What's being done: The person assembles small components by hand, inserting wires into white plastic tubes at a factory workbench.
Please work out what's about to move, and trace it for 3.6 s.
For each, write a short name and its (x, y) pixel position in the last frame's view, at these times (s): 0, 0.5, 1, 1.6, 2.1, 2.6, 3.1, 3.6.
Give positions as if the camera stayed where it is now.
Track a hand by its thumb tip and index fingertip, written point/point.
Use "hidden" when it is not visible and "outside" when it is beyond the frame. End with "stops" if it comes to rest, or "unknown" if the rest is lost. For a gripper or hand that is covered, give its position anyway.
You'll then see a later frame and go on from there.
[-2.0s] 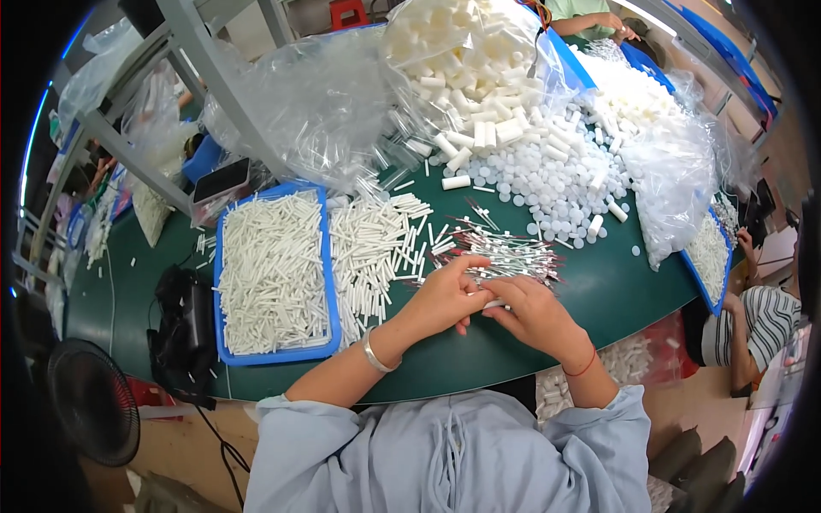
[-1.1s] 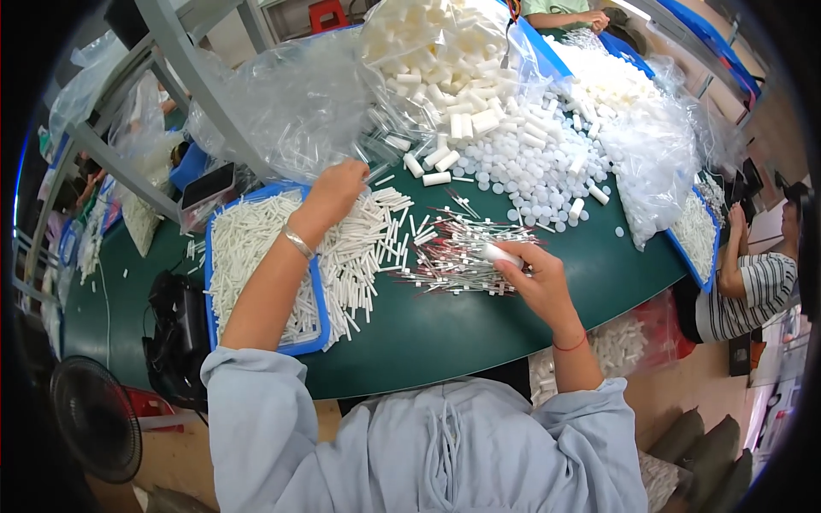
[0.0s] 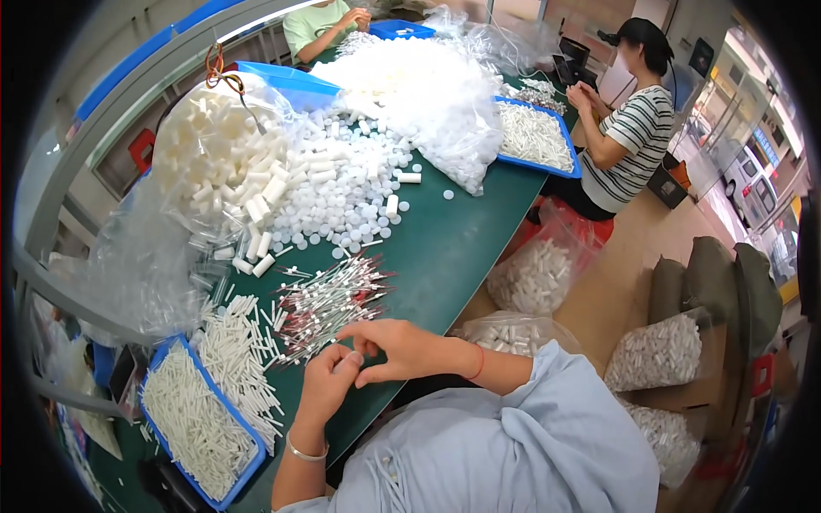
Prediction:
white foam cylinder with wire: hidden hidden (345, 369) (361, 367) (437, 378) stops
clear plastic tube: hidden hidden (345, 369) (361, 367) (435, 377) stops
left hand: (357, 358)/(358, 365) (344, 349)/(358, 369) (333, 347)/(350, 370) (346, 342)/(371, 364) (406, 375)/(435, 364) (421, 385)/(438, 377) (418, 381)/(435, 374) (416, 375)/(430, 366)
right hand: (361, 374)/(342, 342) (353, 360)/(329, 344) (345, 353)/(320, 352) (364, 343)/(335, 342) (434, 390)/(428, 383) (433, 384)/(436, 378) stops

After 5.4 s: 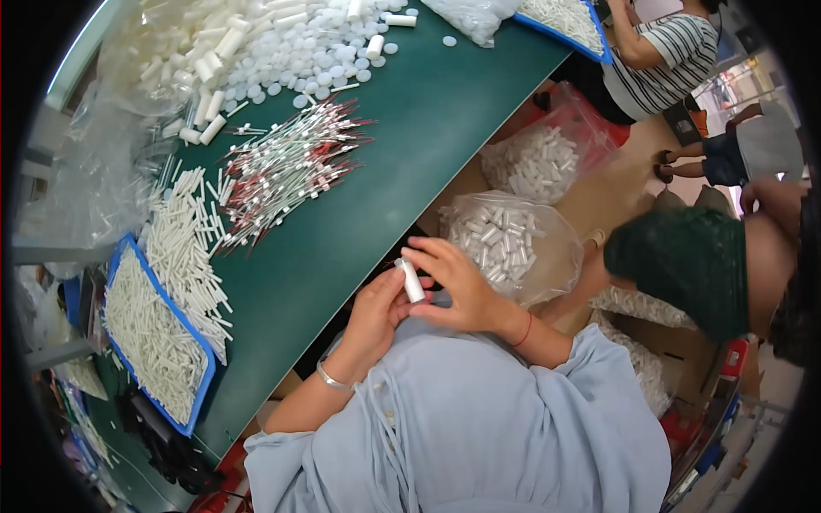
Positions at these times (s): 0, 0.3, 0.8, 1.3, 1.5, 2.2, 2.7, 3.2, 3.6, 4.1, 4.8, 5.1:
white foam cylinder with wire: (412, 282) (429, 289) hidden hidden hidden hidden hidden hidden hidden hidden hidden hidden
clear plastic tube: (412, 281) (429, 289) hidden hidden hidden hidden hidden hidden hidden hidden hidden hidden
thin red-tipped wire: (248, 131) (248, 131) (248, 131) (248, 131) (246, 132) (240, 97) (233, 131) (234, 131) (226, 144) (246, 116) (260, 84) (244, 119)
thin white sleeve: hidden hidden hidden hidden hidden hidden (242, 141) (242, 143) (240, 142) (254, 118) (269, 84) (253, 118)
round translucent cap: hidden hidden hidden hidden hidden hidden hidden hidden hidden hidden (252, 94) (231, 120)
left hand: (398, 271)/(417, 268) (422, 274)/(438, 280) (380, 253)/(378, 228) (222, 168)/(218, 165) (203, 172)/(203, 171) (223, 142)/(222, 136) (236, 154)/(241, 146) (239, 149)/(247, 144) (242, 148)/(244, 149) (247, 107)/(251, 112) (252, 98)/(248, 92) (223, 123)/(230, 110)
right hand: (417, 306)/(409, 252) (435, 310)/(426, 260) (513, 255)/(525, 212) (263, 112)/(269, 111) (258, 127)/(264, 122) (246, 71)/(243, 82) (243, 96)/(234, 107) (245, 103)/(237, 113) (244, 134)/(244, 137) (258, 91)/(254, 98) (269, 87)/(270, 87) (259, 119)/(262, 116)

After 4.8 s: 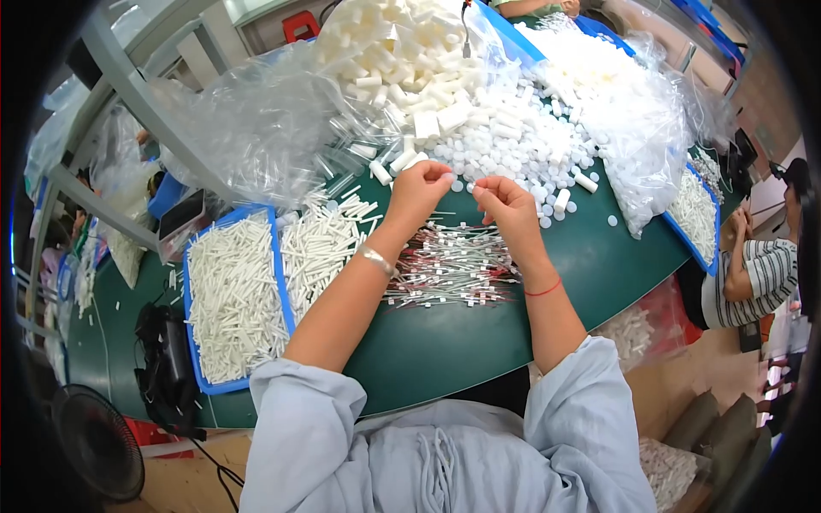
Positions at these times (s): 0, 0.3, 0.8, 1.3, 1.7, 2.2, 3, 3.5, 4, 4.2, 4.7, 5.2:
thin red-tipped wire: (475, 185) (448, 204) (448, 203) (452, 215) (433, 212) (434, 208) (501, 188) (479, 192) (428, 214) hidden hidden hidden
thin white sleeve: (477, 186) (451, 205) (452, 204) (460, 215) hidden hidden hidden hidden hidden hidden hidden hidden
round translucent cap: (450, 177) (431, 193) (422, 192) (435, 214) (424, 214) (426, 208) (506, 182) (473, 188) hidden hidden hidden hidden
white foam cylinder: hidden hidden hidden hidden hidden hidden hidden (421, 168) (409, 232) (398, 228) (396, 237) (420, 206)
left hand: (450, 181)/(447, 172) (426, 192)/(431, 181) (418, 192)/(423, 182) (432, 208)/(436, 209) (417, 210)/(420, 211) (423, 212)/(425, 201) (350, 179)/(346, 175) (421, 185)/(408, 185) (404, 209)/(415, 213) (388, 214)/(391, 212) (389, 224)/(381, 203) (392, 219)/(390, 204)
right hand: (477, 190)/(475, 188) (456, 211)/(457, 208) (460, 210)/(459, 206) (454, 217)/(454, 209) (437, 216)/(439, 212) (439, 213)/(437, 212) (515, 167)/(502, 172) (482, 183)/(473, 182) (430, 222)/(431, 210) (423, 227)/(422, 219) (415, 242)/(415, 231) (421, 225)/(427, 212)

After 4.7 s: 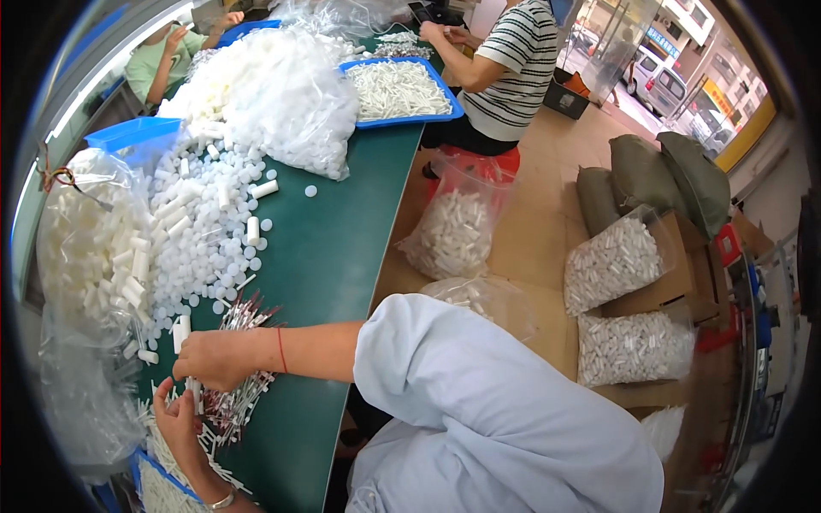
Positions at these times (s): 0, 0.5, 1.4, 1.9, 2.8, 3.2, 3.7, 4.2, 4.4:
white foam cylinder: (194, 392) (171, 366) hidden hidden hidden (197, 393) (197, 399) (202, 408) (298, 396)
clear plastic tube: hidden hidden hidden hidden hidden (197, 393) (197, 399) (202, 408) (298, 396)
left hand: (183, 390)/(169, 378) (176, 388)/(170, 375) (188, 392)/(200, 409) (199, 394)/(208, 400) (181, 380)/(209, 392) (173, 380)/(205, 388) (170, 381)/(205, 394) (177, 379)/(201, 396) (265, 365)/(308, 374)
right hand: (202, 386)/(193, 380) (184, 377)/(181, 362) (206, 408)/(196, 394) (211, 415)/(194, 399) (185, 397)/(177, 395) (184, 384)/(178, 389) (181, 376)/(172, 383) (232, 424)/(168, 393) (317, 414)/(264, 381)

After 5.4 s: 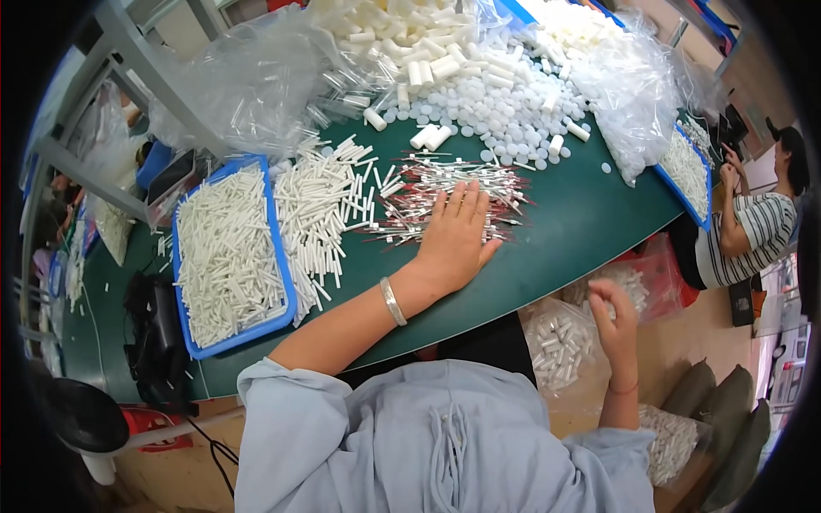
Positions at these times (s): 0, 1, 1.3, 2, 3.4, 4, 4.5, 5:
thin red-tipped wire: hidden hidden hidden (456, 132) (456, 143) (531, 103) (509, 110) (487, 117)
thin white sleeve: hidden hidden (421, 132) (445, 141) (455, 145) (527, 120) hidden hidden
left hand: (494, 238)/(484, 192) (372, 130)/(368, 129) (417, 134)/(420, 129) (443, 145)/(445, 149) (450, 146)/(456, 159) (463, 126)/(458, 124) (464, 135)/(467, 136) (469, 127)/(466, 121)
right hand: (590, 301)/(591, 289) (429, 147)/(426, 142) (448, 121)/(448, 107) (463, 127)/(457, 126) (463, 142)/(453, 142) (534, 104)/(521, 103) (508, 116)/(500, 117) (497, 116)/(489, 119)

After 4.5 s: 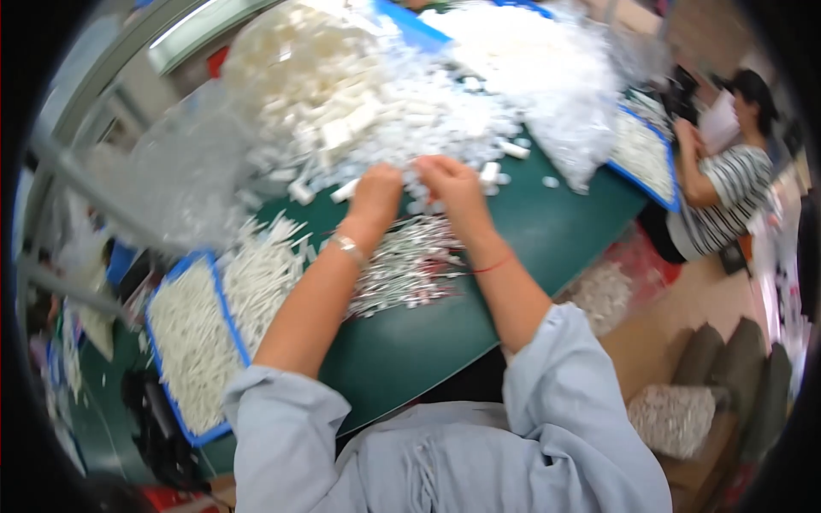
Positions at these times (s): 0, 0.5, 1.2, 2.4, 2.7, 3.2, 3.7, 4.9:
thin red-tipped wire: (418, 156) (398, 170) (369, 205) (377, 215) (382, 214) (402, 193) (410, 170) hidden
thin white sleeve: hidden hidden (374, 205) (386, 213) (393, 202) (403, 184) (414, 166) hidden
round translucent cap: hidden (386, 171) (343, 201) (366, 219) (378, 216) (398, 187) (398, 181) hidden
white foam cylinder: (301, 192) (301, 192) (301, 192) (301, 192) (301, 192) (315, 188) (330, 184) (350, 226)
left hand: (388, 186)/(391, 186) (389, 180)/(385, 174) (335, 201)/(343, 184) (360, 213)/(366, 212) (374, 217)/(373, 212) (312, 185)/(313, 171) (335, 188)/(327, 179) (346, 226)/(341, 209)
right hand: (420, 163)/(413, 165) (407, 166)/(402, 170) (383, 208)/(383, 206) (380, 218)/(380, 211) (387, 217)/(388, 216) (403, 183)/(404, 190) (405, 174)/(406, 179) (369, 231)/(359, 221)

